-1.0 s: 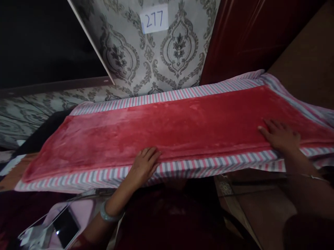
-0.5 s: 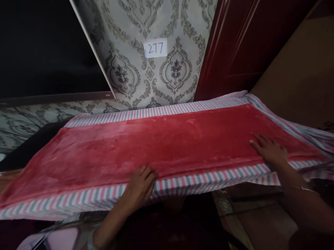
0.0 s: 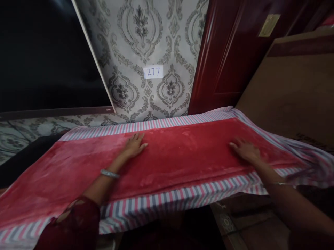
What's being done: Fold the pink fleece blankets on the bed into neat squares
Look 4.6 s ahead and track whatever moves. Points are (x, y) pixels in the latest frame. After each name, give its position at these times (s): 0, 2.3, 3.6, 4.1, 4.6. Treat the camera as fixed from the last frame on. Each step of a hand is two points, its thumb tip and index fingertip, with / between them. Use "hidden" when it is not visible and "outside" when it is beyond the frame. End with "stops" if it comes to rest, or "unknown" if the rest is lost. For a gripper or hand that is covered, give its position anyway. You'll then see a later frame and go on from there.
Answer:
left hand: (146, 146)/(143, 136) (61, 162)/(59, 160) (77, 150)/(75, 146) (79, 174)/(82, 163) unknown
right hand: (228, 142)/(230, 138) (187, 143)/(187, 137) (187, 142)/(187, 136) (186, 142)/(185, 136) (185, 140)/(184, 135)

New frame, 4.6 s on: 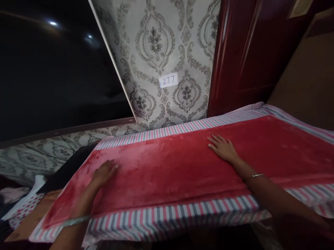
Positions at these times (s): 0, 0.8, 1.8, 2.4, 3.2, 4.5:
right hand: (209, 144)/(207, 138) (186, 145)/(184, 137) (256, 124)/(257, 119) (265, 119)/(266, 118) (259, 116)/(259, 114) (279, 137)/(277, 132)

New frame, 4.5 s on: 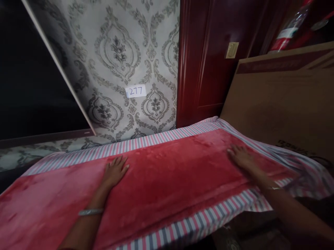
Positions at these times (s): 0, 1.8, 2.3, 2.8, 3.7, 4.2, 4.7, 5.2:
left hand: (126, 165)/(126, 158) (113, 172)/(112, 164) unknown
right hand: (227, 149)/(226, 144) (187, 159)/(185, 152) (188, 159)/(186, 152) (183, 153)/(182, 146) (179, 162)/(175, 153) stops

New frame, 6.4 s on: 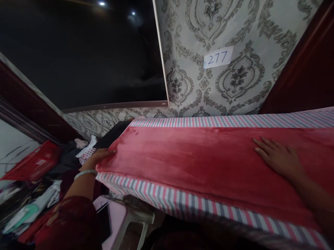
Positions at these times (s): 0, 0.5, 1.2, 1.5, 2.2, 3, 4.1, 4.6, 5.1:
pink fleece blanket: hidden (229, 163) (227, 159) (226, 159) (229, 158) (226, 158) (235, 156) (231, 156) (231, 158)
right hand: (257, 148)/(253, 139) (255, 147)/(252, 139) (254, 146)/(250, 138) (255, 146)/(251, 138) (255, 144)/(251, 137) (191, 130)/(191, 119) (214, 164)/(208, 154) (204, 159)/(201, 144) (192, 146)/(192, 135)

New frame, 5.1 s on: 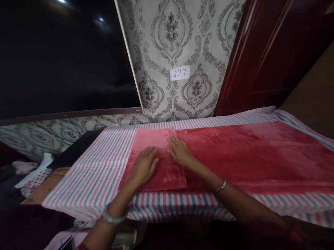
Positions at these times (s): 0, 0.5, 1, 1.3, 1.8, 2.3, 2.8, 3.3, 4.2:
left hand: (156, 159)/(158, 149) (151, 158)/(147, 147) (150, 159)/(147, 147) (151, 138)/(148, 133) (152, 138)/(147, 133) (153, 137)/(148, 132) (151, 134)/(146, 129) (178, 139)/(177, 132) (175, 139)/(178, 133)
right hand: (166, 150)/(166, 140) (162, 147)/(165, 140) (163, 139)/(167, 132) (162, 139)/(167, 132) (163, 139)/(168, 132) (159, 147)/(165, 137) (159, 152)/(164, 140) (259, 142)/(261, 134) unknown

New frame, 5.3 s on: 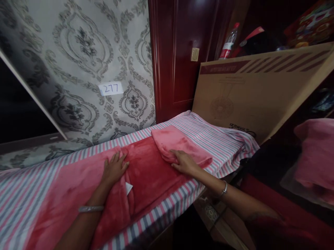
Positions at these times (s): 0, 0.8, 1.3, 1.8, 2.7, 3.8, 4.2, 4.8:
pink fleece blanket: (145, 170) (148, 170) (146, 172) (144, 175) (137, 171) (137, 169) stops
left hand: (126, 162)/(125, 154) (156, 137)/(155, 137) (149, 143)/(149, 136) (144, 144)/(144, 135) (159, 198)/(172, 186) (166, 182)/(167, 169) (165, 177)/(164, 176) (160, 166)/(161, 165)
right hand: (174, 165)/(169, 152) (177, 173)/(170, 168) (174, 175)/(163, 170) (167, 181)/(156, 174) (199, 169)/(193, 166) (190, 168)/(184, 161) (193, 168)/(187, 160) (194, 166)/(188, 159)

